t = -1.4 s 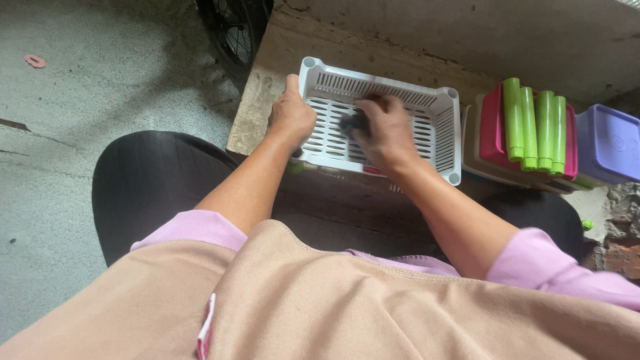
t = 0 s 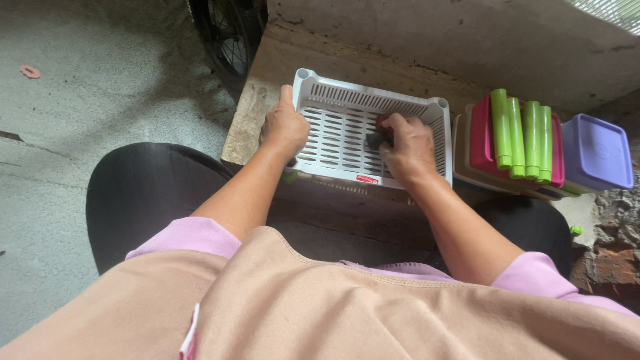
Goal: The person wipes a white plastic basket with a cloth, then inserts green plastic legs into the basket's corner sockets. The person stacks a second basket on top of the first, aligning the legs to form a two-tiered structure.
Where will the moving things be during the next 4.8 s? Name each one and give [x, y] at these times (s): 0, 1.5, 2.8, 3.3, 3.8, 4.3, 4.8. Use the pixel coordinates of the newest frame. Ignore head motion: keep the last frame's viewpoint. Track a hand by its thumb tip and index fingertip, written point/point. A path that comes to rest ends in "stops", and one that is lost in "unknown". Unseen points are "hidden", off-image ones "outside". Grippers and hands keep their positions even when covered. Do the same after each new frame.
white plastic basket with green feet: [368, 132] [369, 141] [353, 134] [333, 127] stops
red and dark grey cloth: [382, 134] [342, 92] [390, 148] [415, 154] [415, 123] [414, 117] [408, 148]
left hand: [295, 116]/[293, 97] [296, 123]/[289, 103] [285, 116]/[283, 98] [378, 208]/[386, 149] [373, 190]/[394, 169] stops
right hand: [384, 146]/[384, 124] [350, 104]/[337, 84] [395, 155]/[379, 133] [416, 164]/[423, 139] [419, 132]/[422, 111] [414, 128]/[416, 110] [408, 161]/[411, 139]

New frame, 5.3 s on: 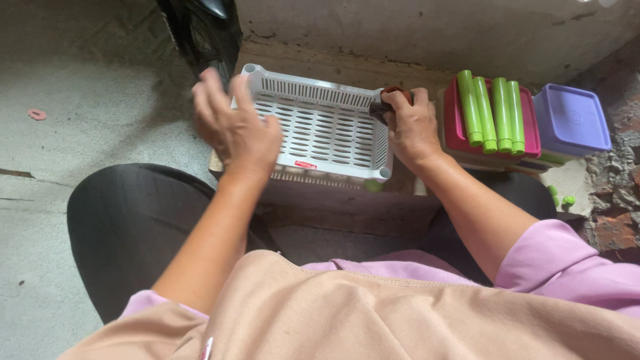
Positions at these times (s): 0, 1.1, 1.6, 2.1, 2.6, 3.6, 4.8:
white plastic basket with green feet: [312, 126] [344, 133] [334, 131] [334, 130] [334, 130] [337, 130] [307, 81]
red and dark grey cloth: [385, 104] [275, 126] [327, 163] [304, 176] [295, 177] [321, 175] [366, 198]
left hand: [263, 117]/[244, 82] [267, 120]/[263, 113] [263, 121]/[262, 111] [262, 118]/[261, 108] [262, 119]/[260, 109] [266, 117]/[270, 118] [280, 137]/[286, 142]
right hand: [388, 116]/[384, 97] [290, 135]/[280, 119] [340, 166]/[320, 157] [327, 183]/[307, 171] [320, 188]/[297, 173] [339, 186]/[322, 169] [350, 144]/[353, 126]

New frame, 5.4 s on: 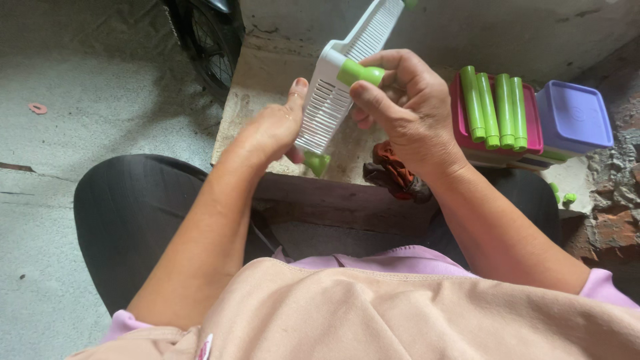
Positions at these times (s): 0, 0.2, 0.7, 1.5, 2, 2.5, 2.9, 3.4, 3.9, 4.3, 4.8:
white plastic basket with green feet: [345, 75] [343, 80] [343, 81] [331, 96] [325, 125] [332, 123] [336, 120] [343, 118] [337, 120] [330, 123] [337, 123]
red and dark grey cloth: [394, 172] [394, 172] [394, 172] [386, 169] [399, 138] [349, 106] [323, 103] [301, 126] [319, 129] [372, 105] [322, 105]
left hand: [301, 81]/[309, 123] [299, 46]/[310, 94] [325, 67]/[329, 94] [222, 60]/[244, 83] [228, 111]/[259, 112] [282, 118]/[292, 117] [291, 117]/[283, 118] [295, 119]/[260, 120] [291, 120]/[276, 125] stops
right hand: [356, 88]/[361, 68] [357, 85]/[361, 69] [343, 113]/[350, 97] [394, 185]/[386, 153] [403, 133]/[388, 111] [351, 117]/[356, 90] [338, 115]/[330, 93] [322, 144]/[311, 118] [332, 143]/[325, 123] [375, 121]/[379, 96] [340, 122]/[330, 101]

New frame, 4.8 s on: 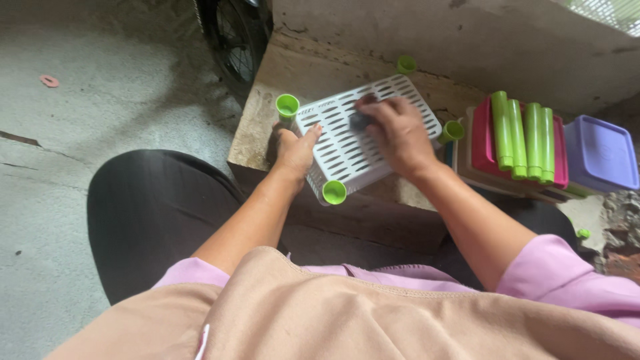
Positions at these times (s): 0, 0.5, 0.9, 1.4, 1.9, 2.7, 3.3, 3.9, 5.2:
white plastic basket with green feet: [364, 132] [370, 133] [364, 134] [362, 136] [367, 128] [362, 120] [367, 87] [398, 123] [398, 91]
red and dark grey cloth: [363, 113] [324, 99] [364, 69] [384, 102] [367, 149] [431, 118] [427, 139] [407, 103] [507, 123]
left hand: [319, 126]/[303, 126] [318, 124]/[284, 122] [319, 126]/[287, 120] [321, 127]/[291, 120] [326, 119]/[295, 128] [299, 108]/[308, 114] [312, 72]/[308, 68] [351, 143]/[350, 109] [353, 154]/[362, 123]
right hand: [371, 131]/[364, 109] [332, 121]/[319, 98] [363, 78]/[362, 67] [385, 122]/[385, 97] [376, 168]/[371, 143] [426, 142]/[433, 111] [425, 143]/[436, 118] [421, 130]/[414, 101] [522, 102]/[516, 82]

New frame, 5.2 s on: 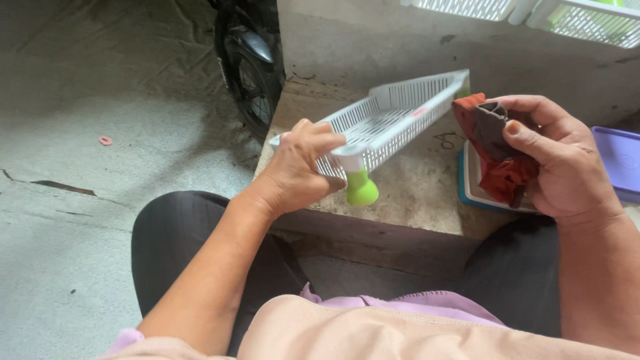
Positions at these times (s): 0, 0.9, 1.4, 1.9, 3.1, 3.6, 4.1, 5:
white plastic basket with green feet: [382, 125] [364, 162] [380, 172] [380, 167] [373, 169] [376, 166] [375, 166] [370, 163]
red and dark grey cloth: [495, 148] [390, 183] [338, 174] [323, 163] [369, 168] [336, 151] [361, 123] [356, 154]
left hand: [344, 187]/[350, 158] [297, 167]/[285, 154] [309, 153]/[304, 133] [305, 142]/[305, 136] [302, 141]/[303, 132] [303, 162]/[302, 148] stops
right hand: [506, 127]/[498, 107] [387, 179]/[382, 174] [350, 192]/[333, 172] [331, 174]/[320, 164] [380, 182]/[368, 163] [349, 163]/[330, 150] [371, 138]/[360, 118] [363, 164]/[354, 146]

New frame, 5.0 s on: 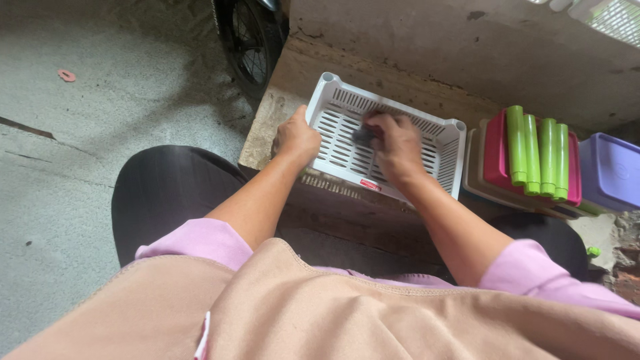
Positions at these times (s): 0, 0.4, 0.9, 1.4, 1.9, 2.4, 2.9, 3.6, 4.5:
white plastic basket with green feet: [382, 140] [384, 140] [382, 140] [384, 138] [381, 136] [379, 136] [380, 138] [386, 144] [345, 100]
red and dark grey cloth: [370, 129] [366, 161] [334, 130] [391, 179] [339, 166] [352, 169] [404, 188] [383, 188] [441, 160]
left hand: [312, 130]/[310, 113] [318, 121]/[309, 117] [317, 116]/[308, 116] [318, 115]/[308, 115] [323, 117]/[323, 121] [320, 116]/[318, 110] [323, 120]/[325, 115] [324, 123]/[327, 120] [288, 109]/[281, 106]
right hand: [376, 140]/[369, 121] [375, 173]/[358, 162] [344, 145]/[333, 129] [405, 196]/[387, 176] [349, 183]/[333, 165] [361, 186]/[347, 170] [414, 205]/[402, 190] [394, 204]/[379, 186] [439, 154]/[448, 132]

